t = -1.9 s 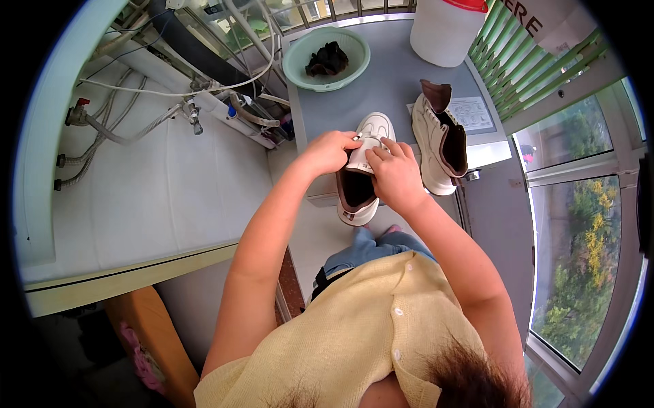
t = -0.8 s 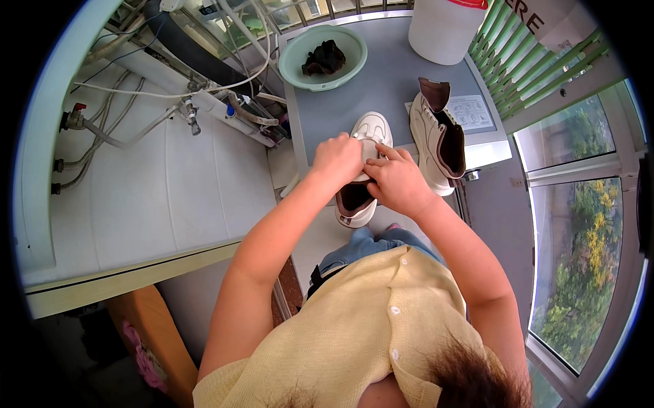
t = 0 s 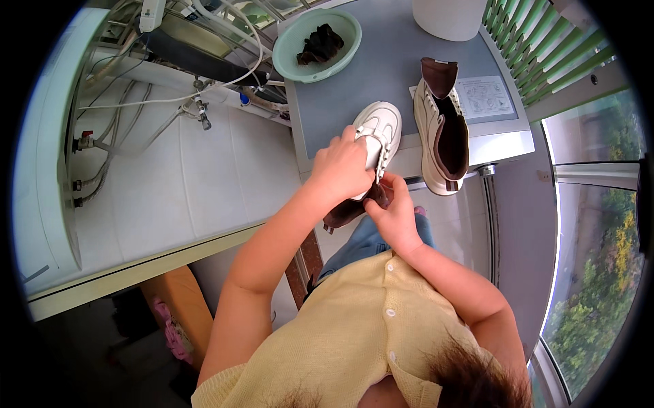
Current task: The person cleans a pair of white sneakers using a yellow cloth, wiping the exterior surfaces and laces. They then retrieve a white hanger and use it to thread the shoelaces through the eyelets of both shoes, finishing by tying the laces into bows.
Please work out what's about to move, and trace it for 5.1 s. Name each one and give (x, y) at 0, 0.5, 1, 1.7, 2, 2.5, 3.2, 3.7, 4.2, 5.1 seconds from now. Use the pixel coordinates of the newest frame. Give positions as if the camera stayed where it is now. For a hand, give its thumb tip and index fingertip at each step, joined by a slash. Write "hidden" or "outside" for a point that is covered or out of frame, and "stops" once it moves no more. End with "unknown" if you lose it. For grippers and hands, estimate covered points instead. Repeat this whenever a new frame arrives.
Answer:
white sneaker with brown lining: (366, 160) (366, 149) (347, 140) (347, 140) (347, 140) (347, 140) (347, 140) (347, 140) (346, 139) (358, 140)
yellow cloth: hidden hidden hidden outside outside outside (351, 388) (355, 290) (349, 174) (355, 197)
left hand: (367, 172)/(357, 150) (351, 154)/(360, 137) (402, 193)/(420, 185) (343, 393)/(343, 397) (344, 405)/(345, 406) outside (354, 378)/(365, 373) (329, 269)/(331, 231) (323, 126)/(330, 124) (375, 137)/(377, 136)
right hand: (366, 201)/(378, 176) (346, 194)/(365, 172) (372, 227)/(376, 213) outside outside outside (369, 391)/(369, 385) (375, 271)/(390, 246) (354, 164)/(356, 135) (362, 198)/(356, 179)

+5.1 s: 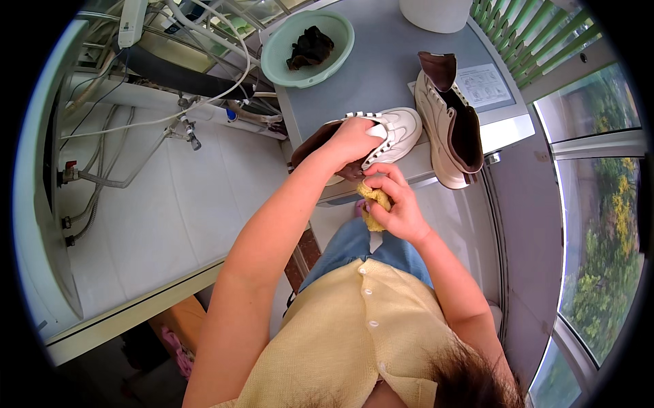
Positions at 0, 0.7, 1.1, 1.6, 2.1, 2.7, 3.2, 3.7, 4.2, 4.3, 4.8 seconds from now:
white sneaker with brown lining: (360, 144) (361, 160) (363, 157) stops
yellow cloth: (374, 204) (388, 152) (385, 157) (385, 163) (384, 162) (384, 164) (385, 164) (387, 165) (391, 205) stops
left hand: (380, 139)/(380, 138) (383, 154)/(385, 143) (379, 152)/(384, 144) (378, 152)/(385, 146) (378, 152)/(385, 147) (379, 152)/(389, 150) (380, 154)/(391, 153) (380, 155)/(387, 150) (375, 147)/(382, 142) stops
right hand: (376, 204)/(368, 185) (392, 184)/(395, 148) (386, 188)/(393, 152) (387, 192)/(397, 156) (384, 194)/(397, 158) (383, 196)/(397, 159) (387, 198)/(398, 162) (385, 200)/(398, 162) (409, 213)/(397, 179) (410, 212)/(398, 183) (414, 203)/(413, 201)

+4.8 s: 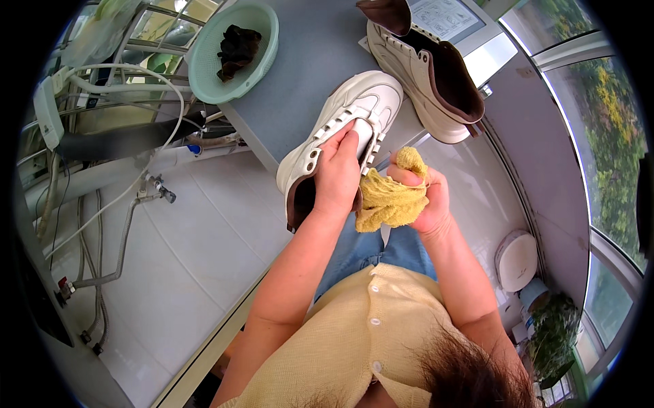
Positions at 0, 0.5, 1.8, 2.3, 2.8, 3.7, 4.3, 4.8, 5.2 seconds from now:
white sneaker with brown lining: (339, 140) (337, 141) (338, 140) (341, 138) (341, 146) (349, 171) (336, 194) (336, 193) (331, 172)
yellow cloth: (391, 194) (376, 151) (364, 138) (394, 159) (405, 161) (406, 153) (397, 173) (421, 175) (425, 165)
left hand: (353, 129)/(359, 118) (362, 135)/(364, 120) (355, 138)/(364, 118) (351, 130)/(354, 117) (356, 131)/(369, 133) (373, 186)/(376, 163) (382, 195)/(376, 175) (385, 193)/(376, 174) (353, 169)/(361, 167)
right hand: (417, 176)/(415, 173) (383, 167)/(375, 139) (374, 162)/(374, 139) (401, 155)/(388, 136) (407, 167)/(403, 138) (414, 178)/(399, 149) (401, 189)/(379, 174) (434, 185)/(414, 172) (425, 192)/(423, 158)

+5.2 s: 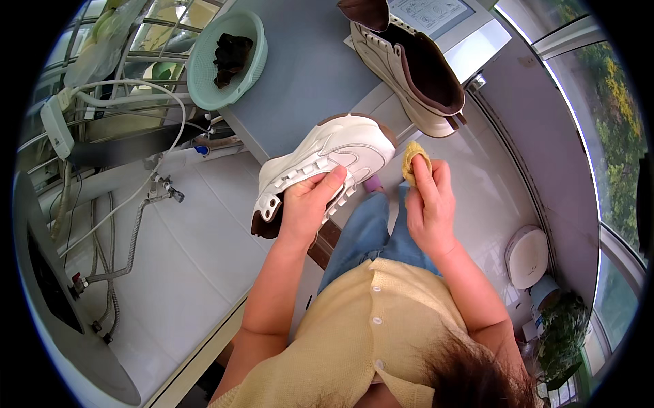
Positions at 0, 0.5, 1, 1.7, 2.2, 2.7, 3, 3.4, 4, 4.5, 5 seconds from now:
white sneaker with brown lining: (322, 169) (315, 159) (315, 119) (296, 121) stops
white sneaker with brown lining: (408, 69) (408, 69) (408, 69) (416, 116) (405, 94) (408, 91) (409, 90) (412, 92) (413, 89) (414, 89) (408, 92)
yellow cloth: (413, 160) (395, 174) (482, 159) (480, 133) (457, 115) (445, 90) (443, 78) (448, 92) (445, 81) (444, 86) (439, 105)
left hand: (338, 166)/(348, 164) (305, 139)/(324, 144) (332, 66)/(306, 57) (381, 93)/(402, 84) (373, 79)/(397, 38) (385, 57)/(397, 41) (387, 60)/(400, 36) (388, 65)/(413, 39) (395, 60)/(410, 52) (418, 97)/(421, 83) (432, 140)/(436, 116)
right hand: (415, 187)/(409, 154) (405, 203)/(394, 170) (491, 175)/(483, 130) (485, 81)/(468, 86) (431, 67)/(433, 58) (425, 105)/(449, 62) (430, 100)/(443, 58) (432, 101)/(442, 63) (422, 95)/(443, 62) (426, 109)/(443, 70) (423, 123)/(433, 95)

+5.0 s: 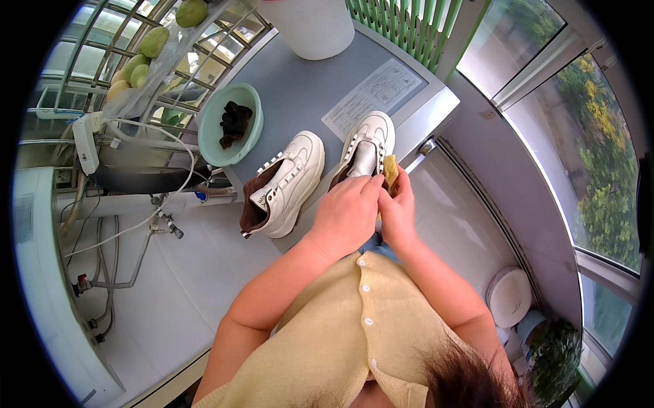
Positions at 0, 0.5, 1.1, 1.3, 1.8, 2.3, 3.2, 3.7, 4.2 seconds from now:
white sneaker with brown lining: (364, 163) (361, 173) (368, 177) (371, 181) (375, 189) stops
yellow cloth: (389, 171) (384, 187) (402, 182) (416, 182) (402, 185) (420, 214) (390, 174) stops
left hand: (375, 200)/(380, 182) (364, 169)/(364, 166) (385, 174)/(390, 162) (387, 180)/(393, 167) (392, 192)/(401, 180) (389, 182)/(397, 168) (377, 178)/(396, 172) (379, 179)/(400, 174) (377, 180)/(396, 179)
right hand: (375, 186)/(387, 163) (370, 198)/(381, 174) (404, 179)/(401, 171) (398, 189)/(398, 176) (405, 197)/(405, 183) (436, 189)/(422, 189) (391, 190)/(391, 172) (397, 199)/(398, 179) (393, 199)/(396, 176)

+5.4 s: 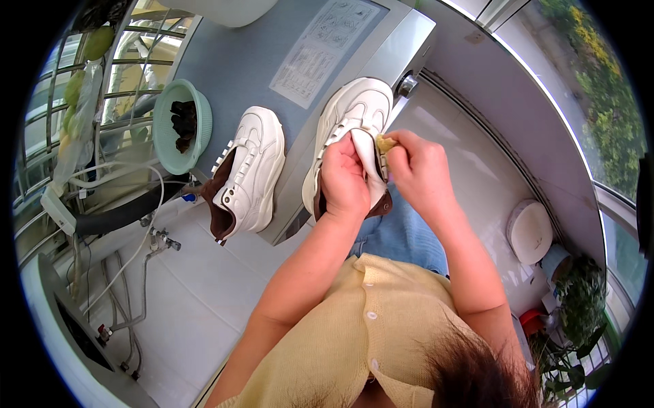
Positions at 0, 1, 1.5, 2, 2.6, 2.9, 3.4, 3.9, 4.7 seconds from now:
yellow cloth: (384, 146) (388, 144) (380, 138) (394, 122) (401, 148) (391, 139) (386, 126) (396, 127) (397, 142)
left hand: (340, 134)/(366, 121) (338, 124)/(355, 116) (338, 127)/(353, 116) (354, 136)/(365, 124) (375, 121)/(370, 118) (365, 113)/(370, 114) (357, 110)/(374, 109) (370, 117)/(377, 117) (356, 109)/(373, 109)
right hand: (397, 150)/(390, 140) (370, 158)/(366, 150) (375, 137)/(375, 133) (382, 121)/(388, 119) (404, 144)/(404, 137) (382, 138)/(387, 131) (373, 128)/(387, 128) (390, 131)/(388, 116) (385, 142)/(387, 137)

